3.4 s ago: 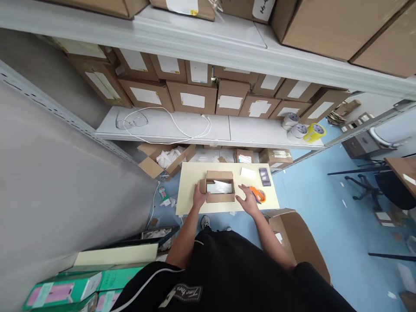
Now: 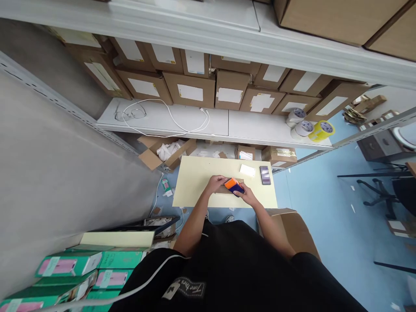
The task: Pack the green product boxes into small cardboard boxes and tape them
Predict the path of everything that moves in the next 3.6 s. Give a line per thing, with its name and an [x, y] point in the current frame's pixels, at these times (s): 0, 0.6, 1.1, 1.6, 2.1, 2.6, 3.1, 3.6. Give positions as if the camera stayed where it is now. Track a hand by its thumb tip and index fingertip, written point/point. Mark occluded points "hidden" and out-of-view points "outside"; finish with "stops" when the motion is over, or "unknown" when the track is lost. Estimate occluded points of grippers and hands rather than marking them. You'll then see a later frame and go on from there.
small cardboard box: [224, 188] [224, 188] [224, 188] [224, 188] [235, 185] [235, 184] [221, 184] [208, 183]
orange and blue tape dispenser: [234, 185] [244, 185] [246, 187] [246, 186] [246, 186] [262, 188] [224, 183] [218, 183]
left hand: [228, 179]/[228, 181] [206, 173]/[208, 175] [211, 182]/[212, 183] [217, 186]/[212, 183] [226, 197]/[227, 178] [223, 195]/[225, 177] unknown
right hand: [234, 192]/[236, 188] [244, 189]/[249, 189] [247, 189]/[253, 190] [247, 188]/[253, 189] [245, 187]/[252, 187] [262, 189]/[268, 189] [224, 183]/[232, 186] [218, 185]/[225, 185]

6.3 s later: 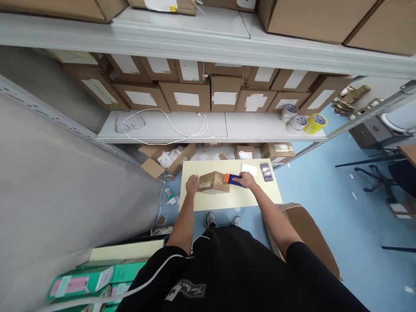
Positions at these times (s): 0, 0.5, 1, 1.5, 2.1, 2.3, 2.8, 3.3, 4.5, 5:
small cardboard box: [213, 183] [208, 183] [215, 182] [213, 182] [214, 183] [219, 177] [225, 174] [229, 172] stops
orange and blue tape dispenser: [232, 179] [219, 180] [231, 183] [247, 183] [247, 189] [247, 189] [243, 188] hidden [251, 188] [251, 188]
strip of white labels: [249, 169] [249, 169] [249, 169] [249, 169] [249, 169] [249, 169] [249, 169] [249, 169] [249, 168] [257, 167]
left hand: [202, 178]/[200, 176] [202, 176]/[202, 177] [208, 178]/[206, 178] [206, 178]/[204, 178] [208, 180]/[206, 177] [214, 183]/[210, 176] [222, 184]/[219, 175] [230, 188]/[227, 179] [246, 167]/[245, 167] [256, 167]/[260, 157]
right hand: [233, 179]/[240, 181] [220, 180]/[227, 180] [231, 184]/[237, 183] [248, 186]/[248, 187] [220, 182]/[220, 182] [229, 180]/[228, 179] [240, 182]/[243, 174] unknown

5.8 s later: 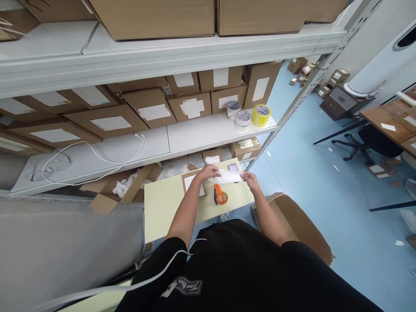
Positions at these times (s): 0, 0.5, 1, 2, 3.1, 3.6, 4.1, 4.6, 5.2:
single white label: hidden hidden [161, 180] [131, 204] [118, 208] [132, 199] [132, 198] [127, 199] [124, 195]
left hand: [221, 176]/[216, 175] [207, 174]/[207, 173] [159, 190]/[163, 189] [130, 206]/[136, 200] [114, 210]/[124, 203] [127, 204]/[134, 198] [127, 203]/[134, 197] [127, 205]/[131, 199] [111, 209]/[129, 202]
right hand: [241, 174]/[244, 176] [224, 174]/[225, 174] [176, 192]/[178, 191] [125, 205]/[132, 206] [110, 208]/[120, 210] [120, 204]/[130, 205] [122, 202]/[130, 205] [118, 203]/[127, 205] [121, 203]/[130, 204]

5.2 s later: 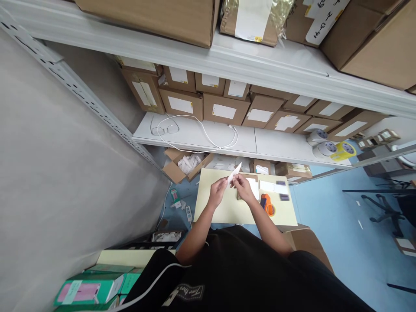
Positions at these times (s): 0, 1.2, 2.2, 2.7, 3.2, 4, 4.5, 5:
small cardboard box: [250, 186] [250, 186] [250, 186] [250, 186] [250, 186] [243, 186] [230, 186] [235, 182]
single white label: [234, 172] [166, 186] [244, 187] [250, 188] [250, 187] [248, 187] hidden hidden
left hand: [228, 180]/[232, 180] [165, 193]/[170, 191] [241, 193]/[236, 191] [244, 192]/[243, 191] [243, 191]/[242, 191] [245, 192]/[244, 185] [230, 193]/[226, 186] [237, 191]/[235, 184]
right hand: [232, 178]/[232, 182] [183, 169]/[186, 165] [247, 191]/[246, 196] [251, 193]/[254, 191] [250, 192]/[251, 190] [247, 192]/[253, 193] unknown

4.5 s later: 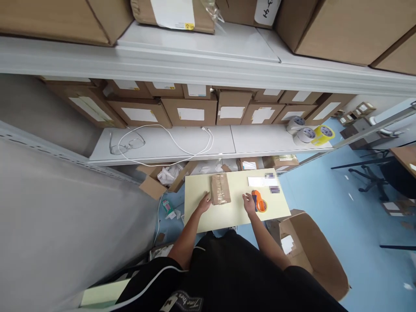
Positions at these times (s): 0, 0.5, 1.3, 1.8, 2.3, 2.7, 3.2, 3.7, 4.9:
small cardboard box: [220, 188] [225, 184] [279, 232] [300, 225] [297, 227] stops
orange and blue tape dispenser: [259, 202] [259, 202] [259, 202] [259, 202] [259, 202] [259, 202] [259, 201] [256, 203] [280, 174]
left hand: [218, 199]/[214, 191] [223, 197]/[221, 188] [316, 232]/[311, 235] [343, 227]/[340, 219] [319, 210]/[316, 203] [274, 195]/[272, 189] [244, 206]/[242, 201] [236, 202]/[236, 199] [287, 180]/[288, 177]

